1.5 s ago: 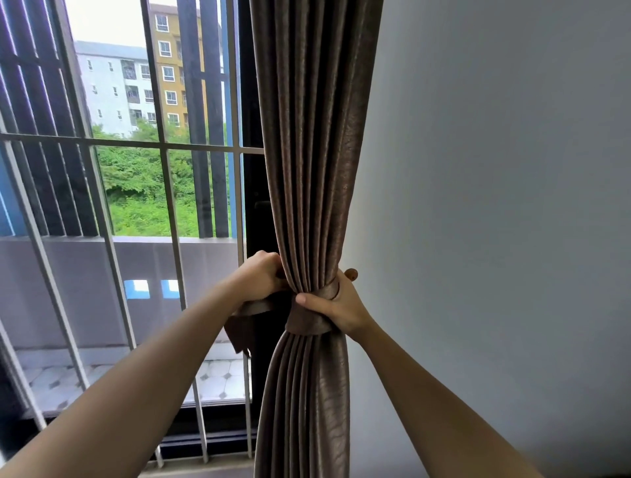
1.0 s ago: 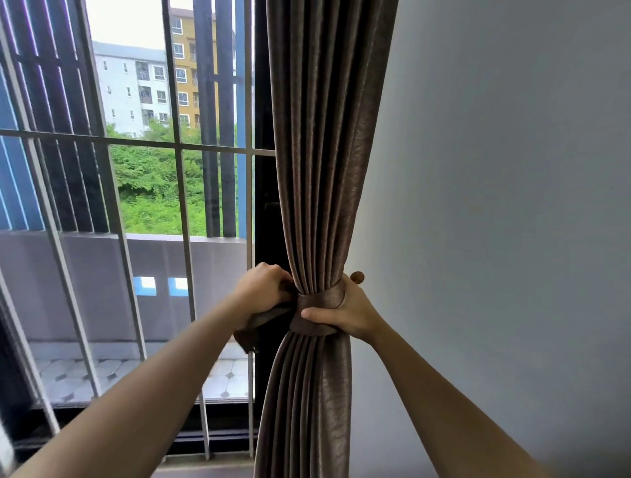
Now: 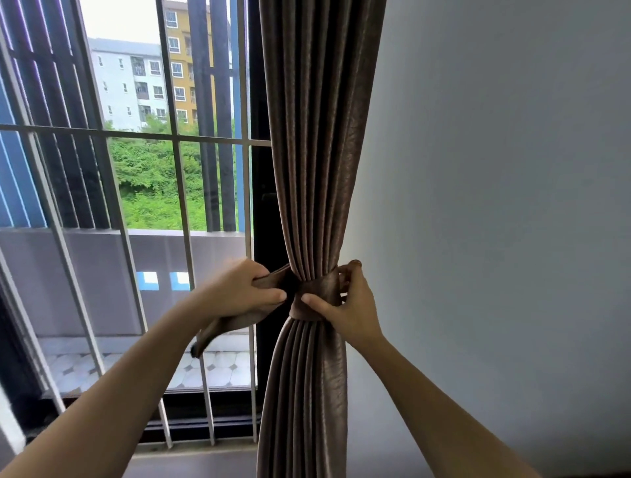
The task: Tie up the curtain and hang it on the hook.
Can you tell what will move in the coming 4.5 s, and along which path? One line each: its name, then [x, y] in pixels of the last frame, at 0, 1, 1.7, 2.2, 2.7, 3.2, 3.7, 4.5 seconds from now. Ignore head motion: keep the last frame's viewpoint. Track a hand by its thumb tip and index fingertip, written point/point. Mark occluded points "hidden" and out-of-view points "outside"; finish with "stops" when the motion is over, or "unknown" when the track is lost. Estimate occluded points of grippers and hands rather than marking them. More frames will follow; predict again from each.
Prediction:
brown pleated curtain: [314, 197] [308, 198] [311, 206] [311, 203] [315, 200] [322, 209] stops
brown fabric tieback strap: [304, 299] [311, 283] [306, 300] [324, 291] [338, 276] [341, 280] [341, 281] [320, 284]
left hand: [282, 294]/[256, 296] [316, 283]/[294, 270] [311, 272]/[307, 268] [315, 263]/[316, 261] [320, 264]/[309, 264] [329, 271]/[321, 268] [328, 268]/[320, 267] [302, 335]/[304, 312]
right hand: [301, 296]/[329, 274] [340, 286]/[323, 287] [324, 290]/[318, 282] [313, 299]/[323, 270] [367, 277]/[362, 272] [360, 278]/[356, 274] [356, 278]/[351, 276] [335, 315]/[342, 304]

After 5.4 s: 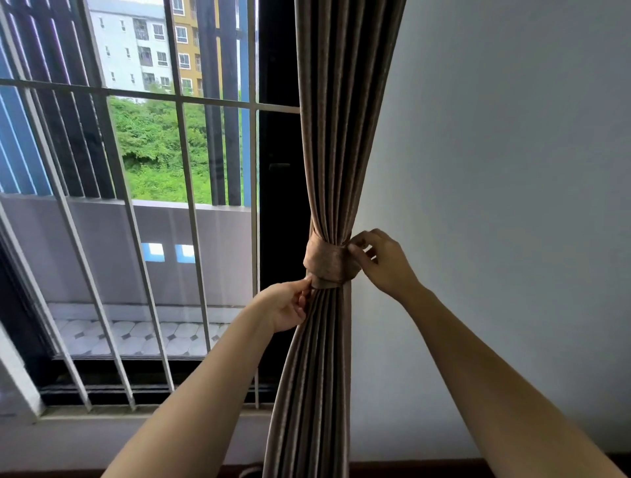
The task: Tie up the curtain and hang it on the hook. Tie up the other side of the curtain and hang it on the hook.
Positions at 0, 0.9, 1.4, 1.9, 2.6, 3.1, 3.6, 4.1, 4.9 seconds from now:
left hand: [311, 280]/[311, 285] [289, 241]/[295, 245] [167, 235]/[165, 230] outside outside unknown
right hand: [351, 245]/[348, 246] [354, 243]/[355, 249] [198, 271]/[207, 242] outside outside unknown

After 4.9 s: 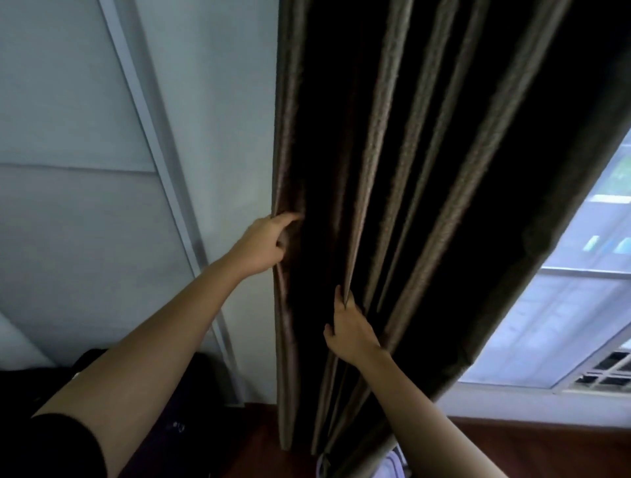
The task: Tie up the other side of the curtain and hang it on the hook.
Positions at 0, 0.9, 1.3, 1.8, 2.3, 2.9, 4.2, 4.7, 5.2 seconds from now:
brown pleated curtain: [404, 217] [398, 223] [407, 223] [410, 209] [412, 213] [425, 211] [422, 215] [431, 217] [421, 218]
left hand: [280, 247]/[304, 216] [307, 260]/[295, 265] [310, 257]/[304, 255] [319, 253]/[314, 253] [320, 254]/[313, 261] [340, 264]/[330, 265] [349, 269]/[360, 243] [397, 282]/[388, 275] [379, 270]/[381, 258]
right hand: [325, 321]/[337, 281] [294, 363]/[288, 337] [358, 205]/[376, 168] [352, 258]/[363, 223] [324, 344]/[318, 304] [330, 340]/[322, 308] [336, 358]/[338, 310] [352, 375]/[339, 333] [396, 314]/[398, 276]

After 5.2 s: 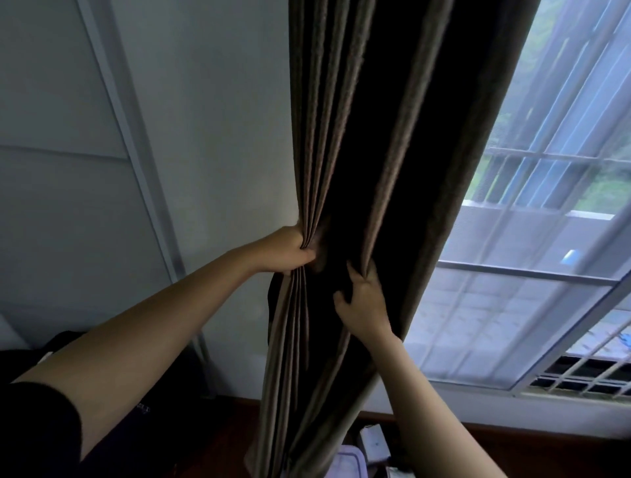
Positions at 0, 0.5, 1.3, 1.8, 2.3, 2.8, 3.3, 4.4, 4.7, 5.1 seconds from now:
brown pleated curtain: [367, 212] [371, 211] [368, 214] [299, 195] [314, 195] [326, 195] [298, 187] [267, 175] [311, 183] [323, 185]
left hand: [315, 252]/[320, 243] [316, 252]/[317, 256] [317, 259]/[318, 261] [284, 229]/[287, 216] [300, 238]/[309, 228] [333, 250]/[318, 237] [271, 242]/[288, 232] [251, 218]/[257, 202] [289, 224]/[285, 222] [311, 225]/[308, 217]
right hand: [335, 296]/[341, 263] [305, 346]/[298, 309] [392, 280]/[439, 250] [311, 277]/[302, 244] [299, 303]/[301, 243] [292, 317]/[305, 258] [318, 208]/[309, 201] [305, 197]/[283, 206] [338, 200]/[322, 208] [326, 223]/[317, 224]

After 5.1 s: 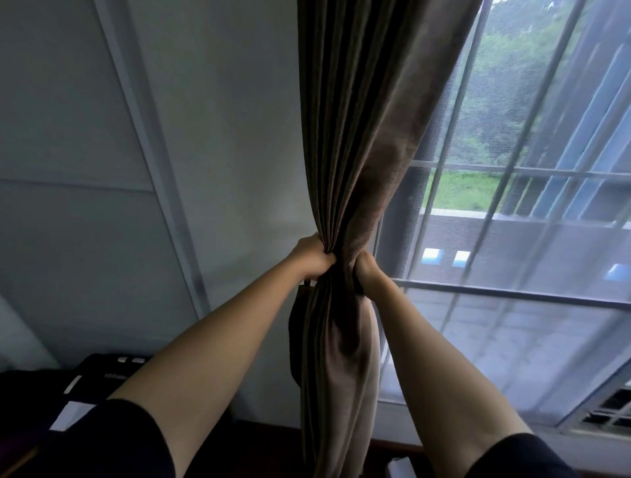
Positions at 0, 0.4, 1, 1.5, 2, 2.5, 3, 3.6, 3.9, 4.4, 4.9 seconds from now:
brown pleated curtain: [346, 212] [349, 215] [283, 211] [247, 207] [307, 208] [369, 202] [378, 211] [378, 214] [384, 211] [393, 208] [389, 213]
brown fabric tieback strap: [297, 330] [297, 330] [297, 337] [297, 342] [385, 316] [412, 305] [423, 382] [359, 370] [325, 345] [329, 315] [338, 328]
left hand: [334, 255]/[331, 245] [344, 269]/[354, 264] [294, 256]/[290, 241] [259, 251]/[259, 237] [317, 256]/[311, 241] [377, 256]/[359, 244] [387, 264]/[368, 247] [387, 262]/[364, 248] [399, 260]/[373, 243] [407, 258]/[395, 246] [332, 306]/[346, 288]
right hand: [350, 251]/[340, 251] [343, 273]/[329, 271] [297, 274]/[280, 271] [287, 300]/[284, 306] [349, 283]/[364, 296] [380, 286]/[382, 280] [410, 310]/[398, 298] [367, 297]/[361, 316] [361, 298]/[370, 294] [345, 288]/[367, 285] [360, 299]/[376, 290]

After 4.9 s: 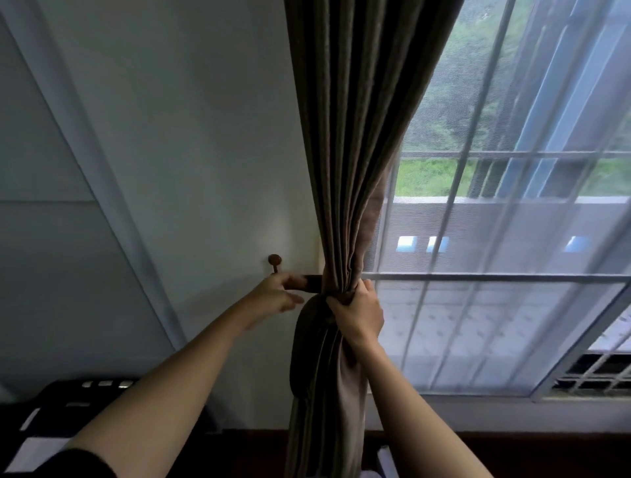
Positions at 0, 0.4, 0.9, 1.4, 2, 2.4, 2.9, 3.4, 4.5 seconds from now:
brown pleated curtain: [351, 207] [343, 207] [342, 206] [348, 204] [342, 213] [350, 218] [345, 223] [351, 220] [351, 214]
brown fabric tieback strap: [307, 330] [315, 319] [321, 312] [298, 309] [327, 316] [336, 317] [333, 324] [341, 317] [338, 314]
left hand: [300, 308]/[313, 287] [324, 321]/[329, 308] [323, 312]/[330, 307] [279, 286]/[281, 287] [320, 276]/[327, 276] [326, 303]/[341, 285] [326, 308]/[340, 289] [327, 297]/[334, 284] [327, 275]/[329, 283]
right hand: [328, 298]/[345, 287] [313, 301]/[330, 286] [319, 279]/[340, 255] [327, 264]/[359, 235] [339, 304]/[345, 263] [355, 291]/[347, 280] [343, 295]/[343, 288] [356, 289]/[357, 288] [357, 287]/[361, 277]

